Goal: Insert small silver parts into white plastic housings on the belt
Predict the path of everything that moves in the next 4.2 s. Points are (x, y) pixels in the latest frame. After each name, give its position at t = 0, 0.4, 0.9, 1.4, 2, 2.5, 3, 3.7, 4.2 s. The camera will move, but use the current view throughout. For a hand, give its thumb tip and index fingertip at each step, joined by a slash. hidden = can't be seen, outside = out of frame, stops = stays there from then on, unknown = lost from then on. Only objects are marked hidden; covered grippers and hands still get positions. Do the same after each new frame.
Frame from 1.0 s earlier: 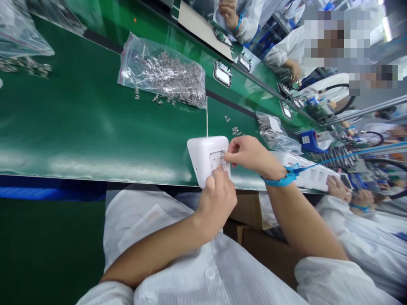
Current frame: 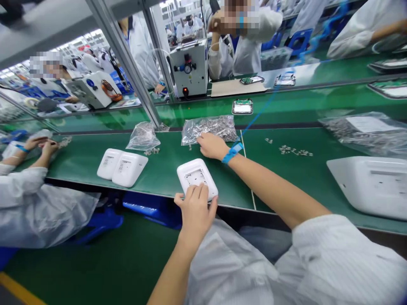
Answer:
white plastic housing: (196, 179) (196, 178) (200, 173) (200, 174) (207, 174) (212, 173) stops
left hand: (212, 194)/(208, 187) (214, 199)/(207, 186) (220, 196)/(211, 180) (218, 197)/(210, 182) (234, 194)/(224, 180) (241, 190)/(232, 178) (238, 189)/(231, 177) (238, 188)/(233, 182) (235, 190)/(236, 183)
right hand: (203, 146)/(202, 144) (190, 146)/(188, 146) (208, 135)/(206, 136) (220, 130)/(217, 132) (226, 149)/(227, 151) (231, 168)/(227, 167) (232, 167)/(228, 171) (224, 170)/(230, 173) (223, 171)/(231, 170)

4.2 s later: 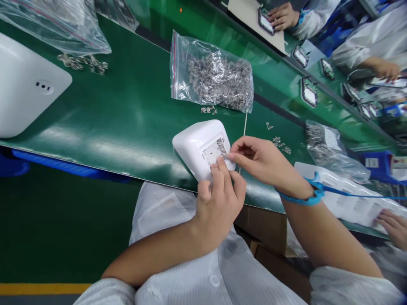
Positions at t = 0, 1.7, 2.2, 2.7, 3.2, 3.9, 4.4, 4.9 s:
white plastic housing: (203, 151) (122, 129) (91, 115) stops
white plastic housing: (318, 182) hidden hidden (221, 161) (219, 159) (238, 162) stops
small silver spring contact: hidden hidden hidden hidden (243, 118) (266, 157) (259, 157) (266, 159)
left hand: (231, 182)/(233, 174) (145, 161)/(135, 144) (221, 165)/(216, 159) (232, 200)/(220, 178) (246, 202)/(232, 173) (266, 205)/(267, 180) (262, 201)/(267, 181) (261, 200)/(269, 182)

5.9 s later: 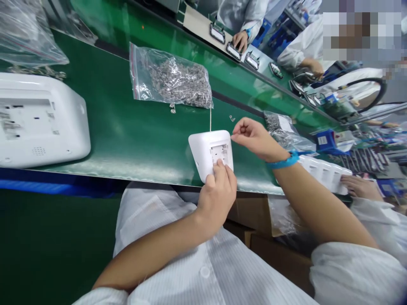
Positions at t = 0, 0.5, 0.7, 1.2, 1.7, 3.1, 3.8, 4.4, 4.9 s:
white plastic housing: (212, 155) (168, 153) (160, 143) (169, 125) stops
small silver spring contact: hidden hidden (178, 114) (217, 132) (227, 126) (220, 129) (226, 128) (228, 130) (223, 133)
left hand: (224, 180)/(226, 166) (186, 178)/(179, 160) (176, 168)/(170, 151) (212, 142)/(219, 137) (223, 132)/(221, 126) (220, 133)/(218, 135) (229, 134)/(222, 137) (231, 136)/(224, 140) (224, 138)/(220, 136)
right hand: (229, 136)/(236, 131) (168, 112)/(167, 111) (179, 113)/(179, 114) (220, 133)/(219, 135) (231, 131)/(227, 125) (221, 134)/(224, 134) (233, 138)/(223, 136) (233, 138)/(235, 140) (230, 138)/(234, 143)

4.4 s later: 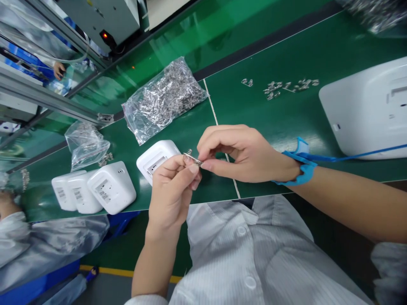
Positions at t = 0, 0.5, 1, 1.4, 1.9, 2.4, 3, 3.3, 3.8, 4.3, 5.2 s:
white plastic housing: (158, 162) (158, 162) (158, 162) (158, 162) (158, 162) (158, 162) (158, 162) (158, 178) (164, 177) (163, 176) (161, 174)
small silver spring contact: (193, 158) (195, 157) (199, 159) (203, 152) (214, 131) (195, 180) (180, 190) (176, 179) (183, 175) (182, 174) (175, 171)
left hand: (199, 163)/(195, 170) (201, 162)/(196, 161) (200, 167)/(210, 165) (189, 160)/(187, 162) (195, 144)/(195, 134) (201, 192)/(204, 185) (189, 203)/(183, 200) (193, 197)/(180, 184) (197, 197)/(188, 186) (195, 195)/(191, 190) (192, 195)/(193, 190)
right hand: (204, 163)/(205, 166) (207, 159)/(213, 165) (207, 159)/(214, 163) (208, 154)/(215, 155) (217, 134)/(221, 138) (199, 178)/(202, 181) (174, 202)/(186, 195) (173, 179)/(184, 179) (184, 177)/(189, 179) (184, 174)/(188, 177) (171, 175)/(184, 171)

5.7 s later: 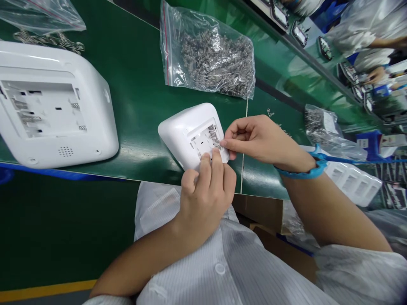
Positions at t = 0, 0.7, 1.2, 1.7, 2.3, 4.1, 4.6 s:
white plastic housing: (193, 137) (194, 135) (196, 134) (201, 136) (203, 136) hidden (160, 118)
white plastic housing: (307, 167) (307, 167) (307, 167) (307, 167) (307, 167) (330, 161) (280, 161)
left hand: (225, 175)/(226, 169) (227, 166)/(228, 161) (229, 169)/(224, 167) (232, 173)/(225, 170) (225, 178)/(223, 175) unknown
right hand: (215, 147)/(227, 147) (217, 146)/(228, 147) (220, 146)/(230, 148) (226, 147)/(230, 146) (218, 148)/(229, 146) (316, 157)/(324, 154) (291, 157)/(279, 154)

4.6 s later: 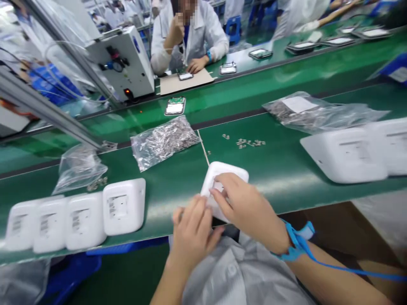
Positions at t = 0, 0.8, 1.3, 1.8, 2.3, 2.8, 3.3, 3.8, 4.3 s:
white plastic housing: (224, 186) (190, 198) (188, 198) (188, 198) (193, 197) (211, 191) stops
small silver spring contact: hidden (198, 182) (207, 220) (212, 223) (216, 201) (225, 181) (220, 182) (223, 181) (223, 181)
left hand: (214, 222)/(210, 208) (203, 223)/(197, 207) (203, 231)/(204, 226) (214, 228)/(212, 233) (229, 229)/(206, 202) (266, 224)/(238, 198) (261, 222)/(239, 198) (256, 220)/(239, 198) (259, 226)/(240, 198)
right hand: (216, 185)/(217, 183) (200, 179)/(198, 184) (206, 228)/(202, 211) (213, 241)/(210, 225) (218, 206)/(218, 203) (227, 182)/(229, 183) (220, 179)/(227, 180) (223, 182)/(231, 180) (219, 183)/(230, 179)

